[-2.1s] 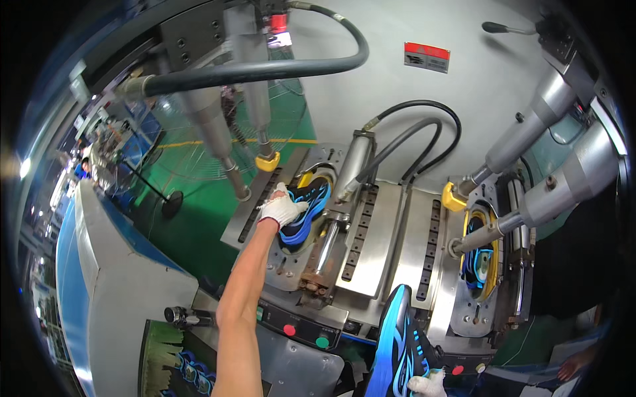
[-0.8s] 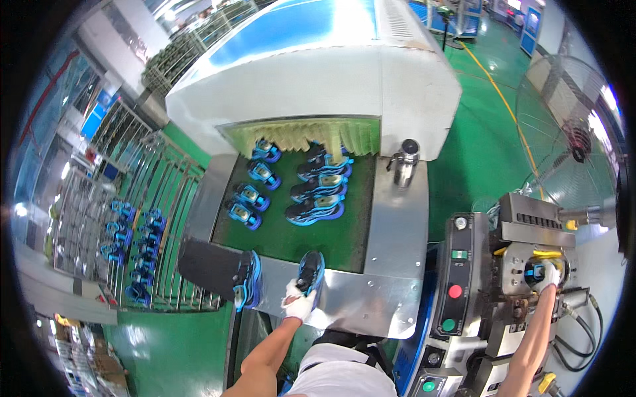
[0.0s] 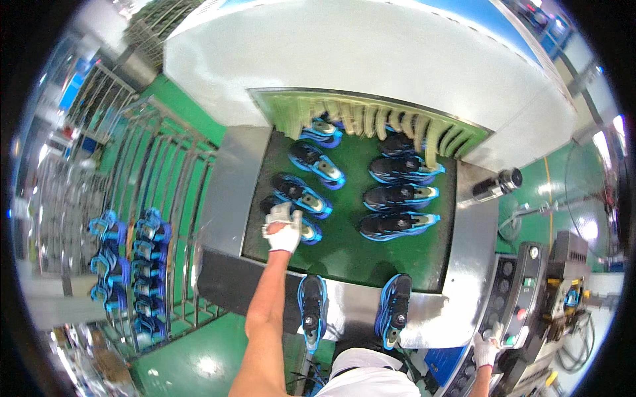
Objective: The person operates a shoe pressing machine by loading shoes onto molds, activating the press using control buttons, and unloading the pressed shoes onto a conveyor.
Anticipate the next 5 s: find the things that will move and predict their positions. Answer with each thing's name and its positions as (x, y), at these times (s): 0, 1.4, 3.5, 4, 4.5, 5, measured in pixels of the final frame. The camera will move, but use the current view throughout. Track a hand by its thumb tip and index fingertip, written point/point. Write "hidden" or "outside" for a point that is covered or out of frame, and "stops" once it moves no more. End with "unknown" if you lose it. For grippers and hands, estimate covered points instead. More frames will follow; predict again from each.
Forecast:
black and blue sneaker: (395, 310) hidden (411, 285) (431, 297) outside outside
black and blue sneaker: (312, 312) hidden (404, 281) (463, 294) outside outside
black and blue sneaker: hidden (545, 353) (370, 307) stops
black and blue sneaker: (294, 222) outside (552, 385) stops
left hand: (299, 213)/(287, 204) (533, 339)/(545, 323) (383, 307)/(374, 282) (414, 288)/(408, 271) (442, 391)/(453, 383) outside
right hand: (478, 338)/(495, 328) outside (393, 309)/(423, 304) (438, 309)/(441, 305) outside outside

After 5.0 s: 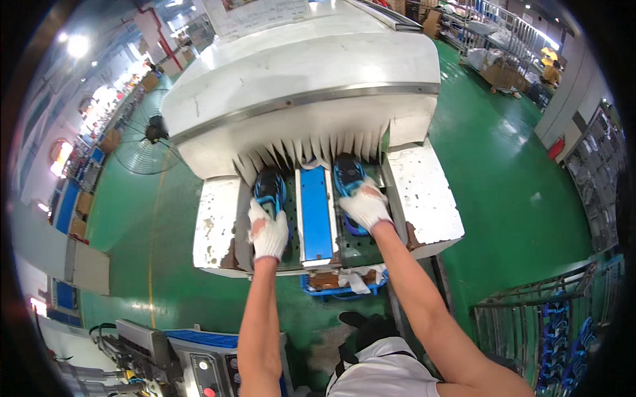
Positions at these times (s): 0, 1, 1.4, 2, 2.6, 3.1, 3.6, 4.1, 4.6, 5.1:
black and blue sneaker: (351, 189) (368, 172) (385, 158) (381, 264) outside outside outside stops
black and blue sneaker: (269, 198) (262, 259) (262, 259) (262, 259) (262, 259) (262, 259) (262, 259) hidden hidden hidden
left hand: (281, 212)/(253, 200) outside (349, 387)/(331, 390) (373, 370)/(357, 378) (482, 380)/(485, 388) (443, 395)/outside outside outside outside outside
right hand: (344, 199)/(365, 181) (369, 143)/(361, 137) (374, 144)/(383, 145) (393, 239)/(374, 227) outside outside outside outside/(313, 395) (324, 392)/(311, 392) outside

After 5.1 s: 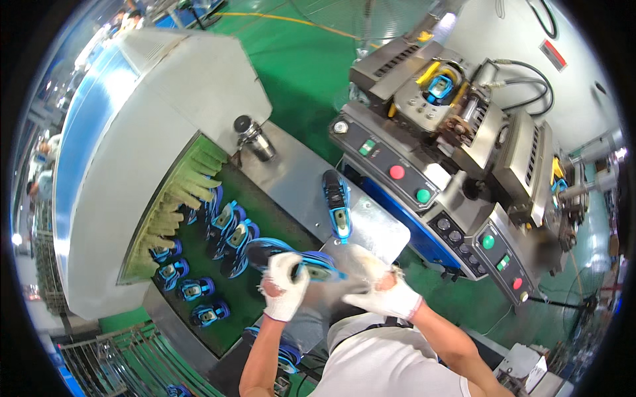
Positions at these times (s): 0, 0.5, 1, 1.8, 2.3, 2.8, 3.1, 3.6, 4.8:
black and blue sneaker: (439, 87) (439, 87) (425, 66) (351, 252) (308, 332) stops
black and blue sneaker: (540, 199) (540, 199) (540, 199) (540, 199) (540, 199) (540, 199) (540, 199) (540, 199) (366, 243)
black and blue sneaker: (295, 262) (485, 201) (501, 194) (408, 111) (452, 64) stops
black and blue sneaker: (210, 314) (210, 314) (210, 314) (210, 314) (210, 314) (227, 340) (243, 310) (469, 227) (502, 180)
left hand: (303, 270)/(298, 260) (399, 98)/(389, 71) (387, 79)/(366, 56) (298, 349)/(283, 351) (302, 329)/(277, 335) (221, 337)/(223, 337) (212, 295)/(227, 294) (464, 199)/(467, 187) (327, 259)/(316, 243)
right hand: (352, 291)/(356, 252) (434, 265)/(429, 239) (456, 264)/(456, 246) (399, 108)/(402, 112) (432, 207)/(442, 174) (452, 243)/(454, 213) (377, 298)/(377, 261) (421, 225)/(427, 207) (497, 168)/(498, 169)

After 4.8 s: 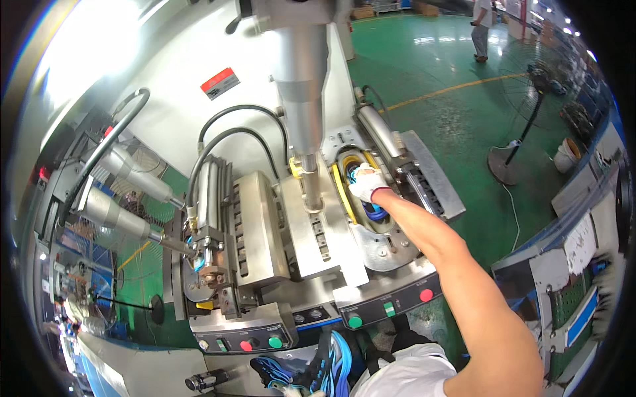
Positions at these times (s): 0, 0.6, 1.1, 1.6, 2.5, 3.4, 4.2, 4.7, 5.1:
black and blue sneaker: (275, 372) (275, 372) (275, 372) (275, 372) (275, 372) (275, 372) (282, 369) (251, 368) (244, 383)
black and blue sneaker: (330, 365) (331, 372) (353, 339) (531, 317) hidden hidden hidden hidden hidden
black and blue sneaker: (367, 192) (376, 171) stops
black and blue sneaker: hidden hidden hidden hidden hidden outside (367, 348) (357, 341) (312, 348)
left hand: (321, 395)/(308, 389) (342, 378)/(313, 376) (336, 328)/(335, 324) (522, 336)/(557, 317) (342, 369)/(336, 362) outside (296, 362)/(278, 370) (263, 365)/(247, 367) (286, 375)/(267, 373)
right hand: (356, 183)/(359, 180) (365, 265)/(369, 226) (370, 365)/(365, 319) (522, 349)/(536, 331) (490, 296)/(499, 282) (383, 363)/(376, 347) (414, 347)/(402, 324) (401, 344)/(392, 319) (360, 346)/(350, 326)

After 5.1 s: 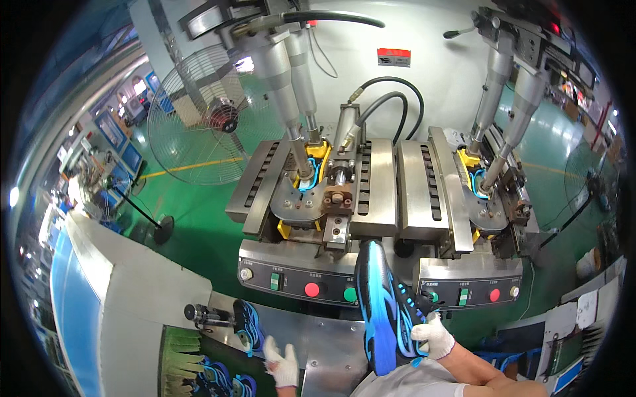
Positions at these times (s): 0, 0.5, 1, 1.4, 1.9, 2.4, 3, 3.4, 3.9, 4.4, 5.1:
black and blue sneaker: (309, 173) (309, 173) (309, 173) (307, 194) (302, 197) (296, 363) outside outside outside hidden hidden
black and blue sneaker: (388, 308) (394, 302) (411, 295) (414, 304) (417, 300) (315, 202) (356, 172) (352, 164) stops
black and blue sneaker: outside outside outside outside outside outside outside outside outside outside (512, 295)
left hand: (288, 349)/(269, 340) (319, 360)/(300, 349) (302, 307)/(280, 285) (301, 220)/(289, 203) (301, 200)/(276, 185) (309, 380)/(283, 379) outside outside outside (290, 383)/(291, 384) (436, 209)/(418, 193)
right hand: (406, 332)/(399, 312) (398, 331)/(385, 305) (410, 323)/(407, 311) (415, 349)/(422, 346) (427, 342)/(435, 339) (318, 198)/(321, 197) (333, 178)/(336, 180) (407, 270)/(395, 239) (441, 305)/(433, 282) outside/(330, 368) (471, 335)/(472, 340)

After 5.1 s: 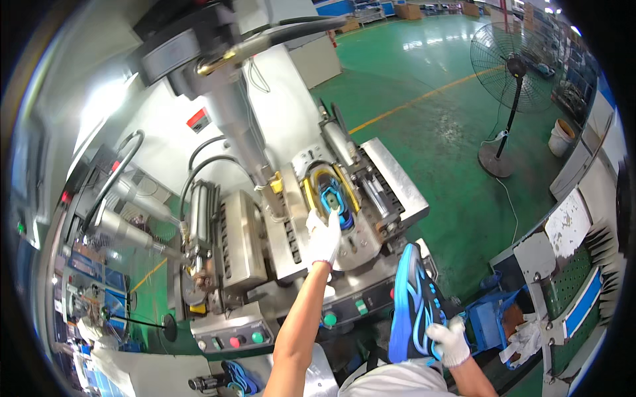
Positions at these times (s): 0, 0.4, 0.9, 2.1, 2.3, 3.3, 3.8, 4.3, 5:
black and blue sneaker: hidden hidden hidden outside outside (573, 247) (587, 258) hidden hidden
black and blue sneaker: hidden hidden hidden (361, 368) (350, 373) (575, 317) (599, 312) hidden hidden
black and blue sneaker: (333, 201) (330, 204) (331, 380) outside stops
black and blue sneaker: (417, 306) (424, 293) (349, 203) (297, 344) stops
left hand: (343, 218)/(322, 211) (325, 211)/(322, 214) outside/(306, 390) (388, 396)/outside (376, 396)/outside (557, 267)/(558, 233) (431, 339)/(427, 330) outside outside
right hand: (428, 328)/(434, 331) (433, 337)/(441, 319) (356, 205)/(364, 197) (381, 377)/(375, 360) (373, 375)/(373, 356) (568, 321)/(579, 330) (487, 313)/(489, 297) (439, 324)/(436, 308) outside

